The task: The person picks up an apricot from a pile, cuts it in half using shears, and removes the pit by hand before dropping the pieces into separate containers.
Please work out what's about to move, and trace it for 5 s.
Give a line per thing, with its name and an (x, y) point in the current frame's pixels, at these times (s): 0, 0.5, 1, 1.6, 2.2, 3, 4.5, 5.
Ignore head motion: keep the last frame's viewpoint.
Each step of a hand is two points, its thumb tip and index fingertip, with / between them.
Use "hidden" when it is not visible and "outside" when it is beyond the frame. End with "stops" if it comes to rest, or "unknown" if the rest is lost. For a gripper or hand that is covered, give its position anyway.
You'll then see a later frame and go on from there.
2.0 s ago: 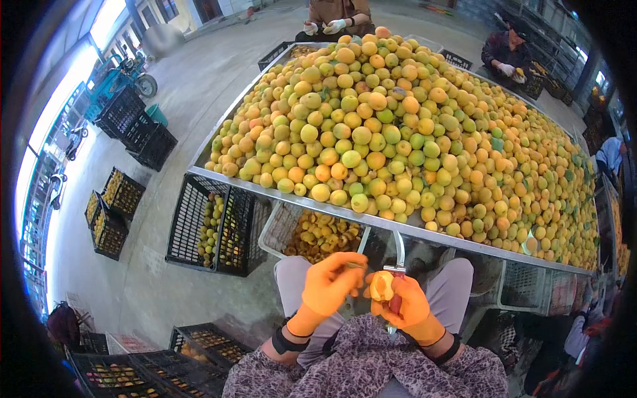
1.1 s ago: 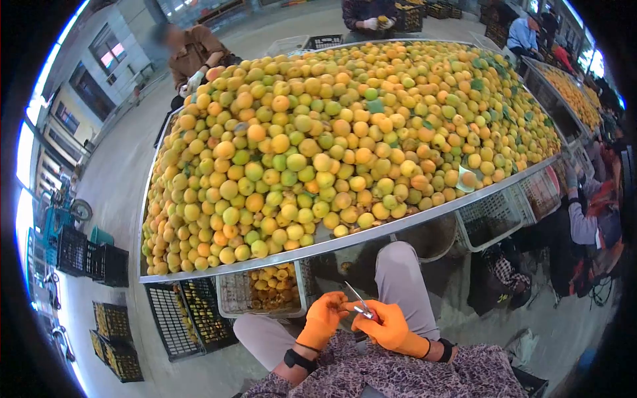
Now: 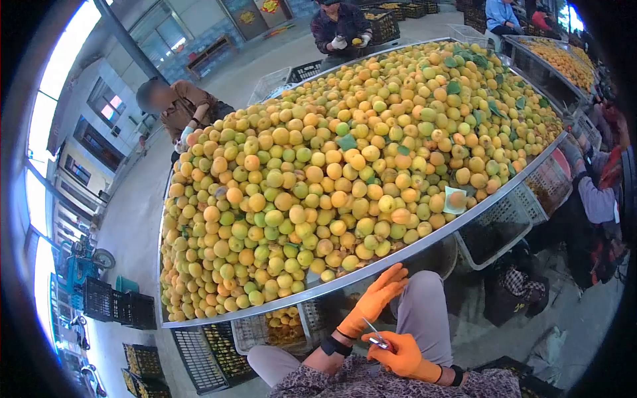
red-handled curved knife: (377, 339) (389, 335) (380, 317) (297, 362) (280, 374) (278, 376) (277, 389) outside
yellow-green apricot: hidden (333, 223) (315, 277) (274, 348) (253, 361) (252, 381) (237, 391) outside
left hand: (394, 282)/(399, 268) (343, 233)/(342, 218) (302, 282)/(315, 258) (265, 358)/(276, 327) (244, 371)/(253, 340) (252, 389)/(253, 362) outside/(224, 356) outside/(243, 386)
right hand: (373, 351)/(364, 336) (383, 346)/(374, 331) (388, 317)/(370, 330) (300, 362)/(304, 375) (279, 378)/(285, 381) (276, 386)/(278, 374) (275, 393)/(272, 377) outside/(278, 383)

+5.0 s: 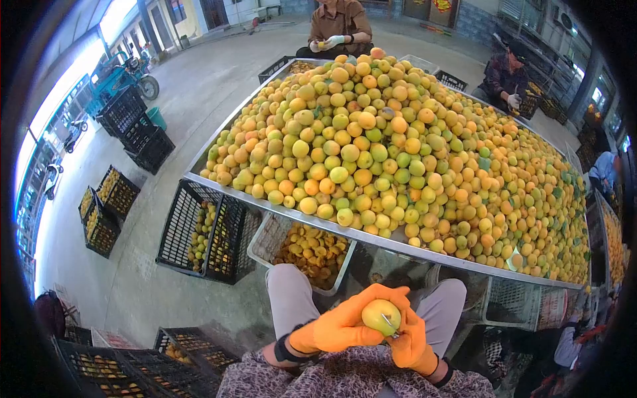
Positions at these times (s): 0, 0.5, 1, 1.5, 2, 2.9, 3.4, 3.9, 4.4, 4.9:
red-handled curved knife: (394, 331) (398, 329) (406, 334) (405, 327) (392, 318) (375, 304) (372, 304) (380, 280) (344, 243) (324, 288)
yellow-green apricot: (380, 316) (388, 315) (397, 322) (394, 318) (377, 304) (365, 301) (366, 300) (355, 289) (297, 288) (298, 287)
left hand: (376, 335)/(404, 297) (389, 341)/(411, 301) (397, 347)/(422, 307) (388, 355)/(416, 308) (379, 326)/(392, 293) (372, 287)/(377, 283) (372, 287)/(374, 278) (346, 283)/(346, 275) (276, 260)/(302, 276) (284, 260)/(302, 280)
right hand: (397, 336)/(379, 312) (393, 331)/(379, 317) (400, 335)/(379, 319) (399, 335)/(380, 314) (396, 323)/(390, 329) (367, 314)/(368, 285) (360, 309)/(364, 285) (367, 288)/(355, 280) (328, 255)/(334, 235) (305, 298)/(311, 282)

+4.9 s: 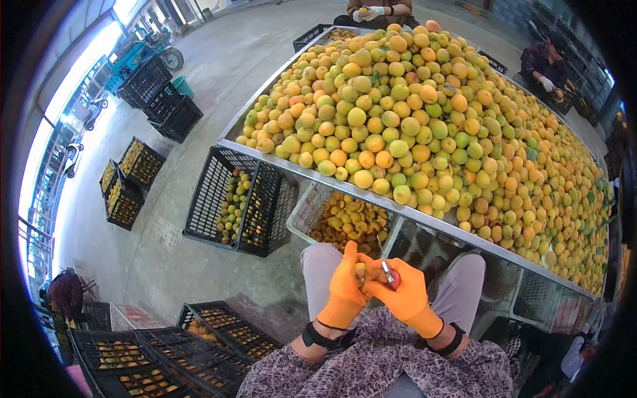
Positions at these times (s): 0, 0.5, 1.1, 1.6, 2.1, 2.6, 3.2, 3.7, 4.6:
red-handled curved knife: (389, 275) (439, 271) (479, 281) (474, 286) (461, 273) (452, 258) (397, 289) (402, 279) (439, 279)
yellow-green apricot: (361, 273) (369, 280) (393, 291) (401, 295) (404, 300) (395, 295) hidden hidden hidden
left hand: (346, 242)/(366, 265) (347, 244)/(378, 268) (383, 255)/(391, 287) (390, 256)/(406, 277) (402, 266)/(408, 285) (395, 262)/(403, 294) (386, 257)/(401, 274) (397, 269)/(404, 272) (353, 214)/(356, 218)
right hand: (369, 285)/(375, 266) (425, 282)/(422, 291) (464, 272)/(450, 296) (450, 290)/(446, 300) (440, 274)/(439, 290) (431, 261)/(429, 281) (396, 294)/(403, 278) (399, 285)/(404, 273) (428, 286)/(424, 287)

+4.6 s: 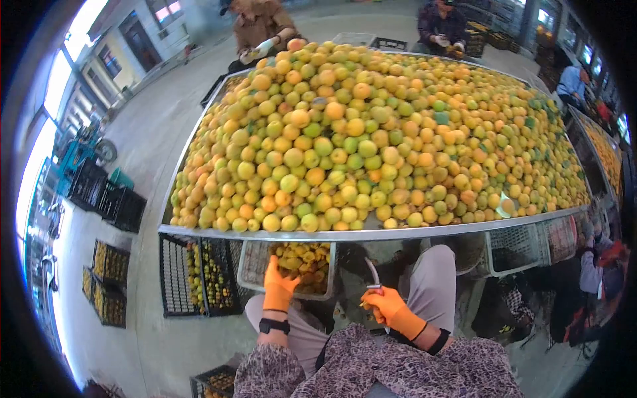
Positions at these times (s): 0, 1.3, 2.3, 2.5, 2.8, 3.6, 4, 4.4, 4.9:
red-handled curved knife: (375, 286) (388, 281) (367, 296) (368, 292) (378, 287) (385, 276) (392, 279) (404, 244) (335, 295)
golden-yellow apricot: hidden hidden hidden hidden (298, 177) (311, 174) (313, 177) (311, 184) (301, 280)
left hand: (275, 257)/(283, 257) (323, 293)/(320, 293) (340, 307)/(334, 305) (313, 239)/(306, 240) (313, 187)/(308, 174) (329, 182)/(316, 168) (325, 184)/(312, 168) (295, 185)/(301, 170) (277, 281)/(301, 252)
right hand: (366, 297)/(364, 298) (385, 291)/(380, 287) (365, 307)/(362, 304) (363, 305)/(360, 301) (371, 299)/(369, 296) (383, 287)/(378, 281) (390, 289)/(385, 286) (408, 251)/(397, 260) (344, 301)/(340, 314)

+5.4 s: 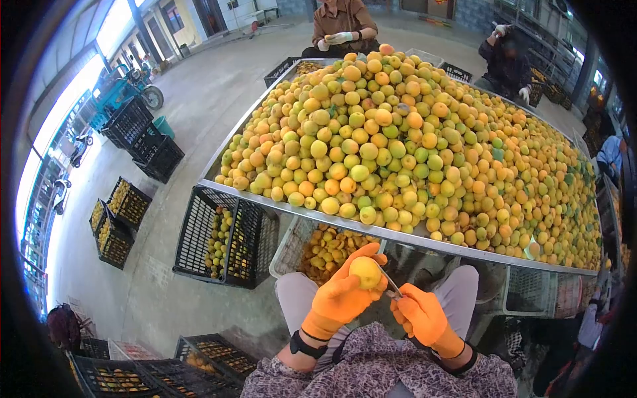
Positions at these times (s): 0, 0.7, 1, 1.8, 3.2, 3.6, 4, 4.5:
red-handled curved knife: (395, 291) (393, 289) (392, 295) (390, 319) (386, 312) (383, 311) (387, 312) (394, 310)
golden-yellow apricot: (364, 273) (372, 282) (368, 285) (375, 299) (352, 291) (361, 294) (365, 296) (376, 300)
left hand: (348, 268)/(373, 248) (356, 282)/(383, 263) (366, 294)/(374, 266) (386, 324)/(386, 269) (364, 311)/(357, 267) (370, 321)/(370, 275) (371, 326)/(374, 276) (378, 328)/(388, 278)
right hand: (401, 300)/(396, 308) (396, 296)/(386, 304) (395, 301)/(385, 310) (384, 322)/(380, 316) (387, 321)/(386, 324) (384, 319)/(383, 322) (386, 319)/(383, 321) (389, 316)/(376, 316)

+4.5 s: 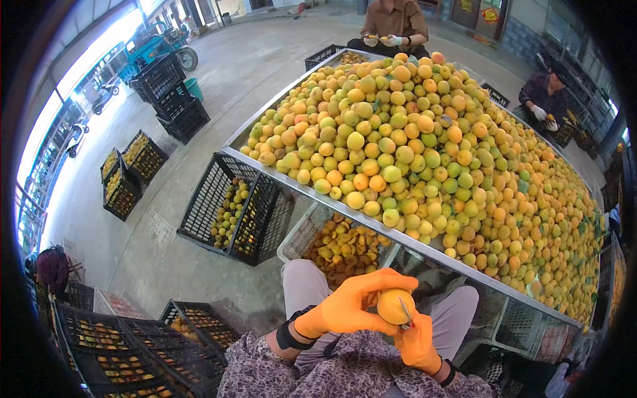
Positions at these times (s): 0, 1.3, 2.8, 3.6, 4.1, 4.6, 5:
red-handled curved knife: (407, 318) (418, 329) (435, 304) (415, 305) (414, 294) (461, 272) (400, 253)
golden-yellow apricot: (395, 305) (414, 321) hidden hidden hidden (401, 273) (337, 273)
left hand: (391, 334)/(412, 286) (408, 350)/(435, 298) (394, 278)/(420, 281) (409, 256)/(419, 274) (422, 287)/(421, 272) (409, 267)/(408, 262) (324, 244)/(348, 258)
right hand: (402, 324)/(387, 321) (416, 336)/(400, 320) (422, 319)/(438, 294) (417, 315)/(429, 287) (408, 306)/(420, 282) (453, 276)/(431, 269) (386, 262)/(389, 245)

